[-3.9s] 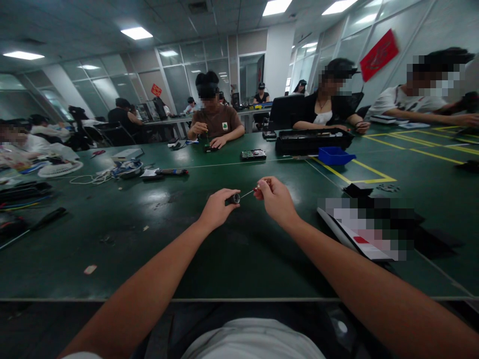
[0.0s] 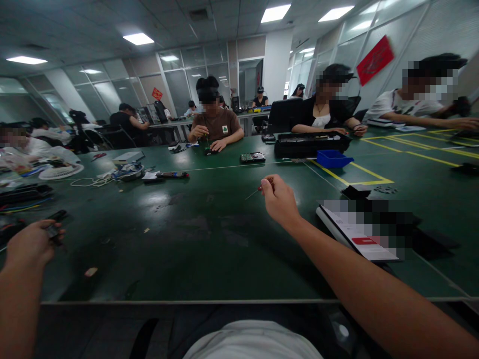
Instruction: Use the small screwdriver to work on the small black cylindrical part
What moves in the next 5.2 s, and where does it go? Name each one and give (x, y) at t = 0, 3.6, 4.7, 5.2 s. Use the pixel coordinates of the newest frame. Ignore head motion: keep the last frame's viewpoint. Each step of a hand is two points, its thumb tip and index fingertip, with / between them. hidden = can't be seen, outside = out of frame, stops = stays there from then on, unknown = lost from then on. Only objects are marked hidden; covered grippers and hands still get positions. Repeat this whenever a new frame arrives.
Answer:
small black cylindrical part: hidden (49, 236) hidden (135, 199)

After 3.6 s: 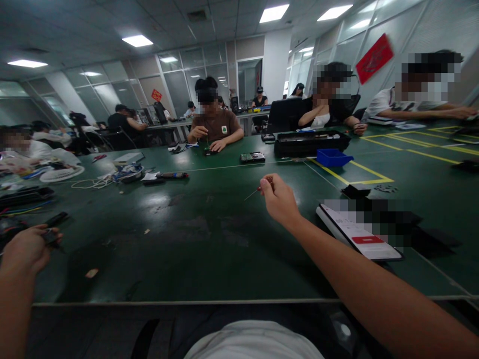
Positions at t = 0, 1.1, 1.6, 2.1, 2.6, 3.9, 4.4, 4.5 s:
small black cylindrical part: (51, 238) hidden (135, 200) (232, 199) (231, 205) stops
right hand: (262, 179)/(260, 185) (262, 179)/(260, 185) (255, 182)/(256, 188) (258, 182)/(258, 192) (255, 186)/(253, 189) (267, 177)/(264, 185) (261, 180)/(258, 186) (257, 181)/(257, 190)

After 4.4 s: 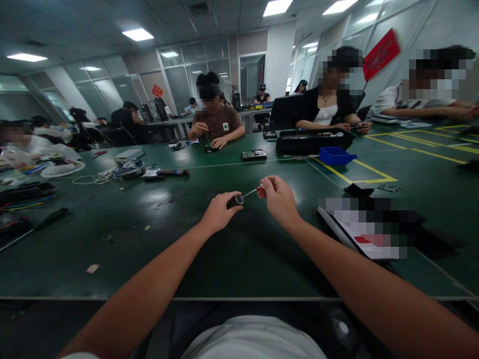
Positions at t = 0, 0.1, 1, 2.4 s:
small red-handled screwdriver: (257, 189) (256, 189) (262, 188) (266, 184)
small black cylindrical part: (235, 201) (235, 201) (235, 201) (244, 205)
small ring-shaped end cap: (239, 199) (239, 200) (239, 200) (252, 211)
left hand: (241, 208)/(242, 194) (241, 208)/(242, 194) (239, 206)/(242, 194) (250, 209)/(250, 208)
right hand: (263, 178)/(260, 184) (259, 178)/(259, 187) (271, 176)/(267, 181) (274, 173)/(270, 178)

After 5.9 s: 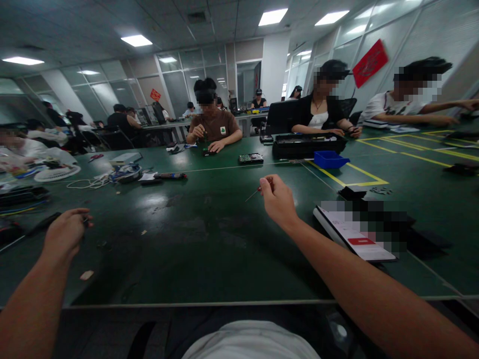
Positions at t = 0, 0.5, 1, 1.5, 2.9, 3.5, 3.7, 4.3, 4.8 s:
small black cylindrical part: (85, 220) (198, 193) (233, 202) (233, 201) (233, 203) stops
small ring-shaped end cap: hidden (199, 193) (237, 202) (237, 200) (238, 202) (241, 204) (241, 204) (242, 204) (250, 220)
left hand: (87, 219)/(89, 214) (202, 199)/(203, 189) (238, 209)/(241, 199) (239, 208)/(242, 197) stops

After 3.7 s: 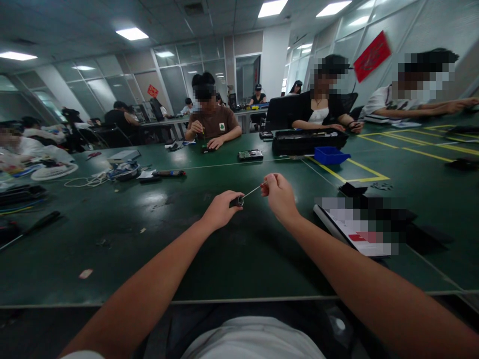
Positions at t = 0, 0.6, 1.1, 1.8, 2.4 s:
small black cylindrical part: (236, 201) (236, 202) (236, 201) (249, 215) (197, 198)
small ring-shaped end cap: (241, 201) (242, 201) (250, 217) (254, 217) hidden
left hand: (240, 208)/(245, 197) (241, 208)/(246, 197) (241, 206)/(244, 194) (255, 221)/(256, 216) (207, 189)/(206, 189)

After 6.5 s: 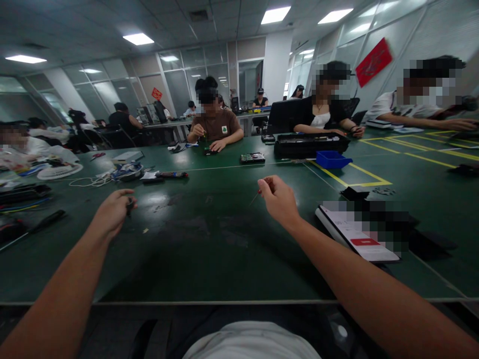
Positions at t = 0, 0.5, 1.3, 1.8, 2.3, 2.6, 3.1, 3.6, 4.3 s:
small red-handled screwdriver: (259, 193) (260, 196) (250, 193) (254, 195) (263, 191) (261, 190) (266, 184) stops
small black cylindrical part: (129, 205) (231, 200) (229, 202) (233, 206) (234, 204) (233, 205) (239, 208) (221, 205) (197, 201)
small ring-shaped end cap: hidden hidden (233, 202) (238, 206) (243, 205) (257, 219) hidden hidden hidden
left hand: (133, 201)/(135, 192) (232, 199)/(236, 192) (235, 209)/(236, 197) (238, 212)/(241, 200) (239, 209)/(242, 197) (238, 211)/(240, 197) (246, 214)/(245, 206) (260, 221)/(262, 217) (208, 192)/(210, 192)
right hand: (260, 180)/(260, 188) (262, 181)/(260, 190) (254, 186)/(253, 189) (258, 183)/(256, 190) (270, 177)/(267, 186) (269, 176)/(265, 184) (278, 173)/(273, 179) stops

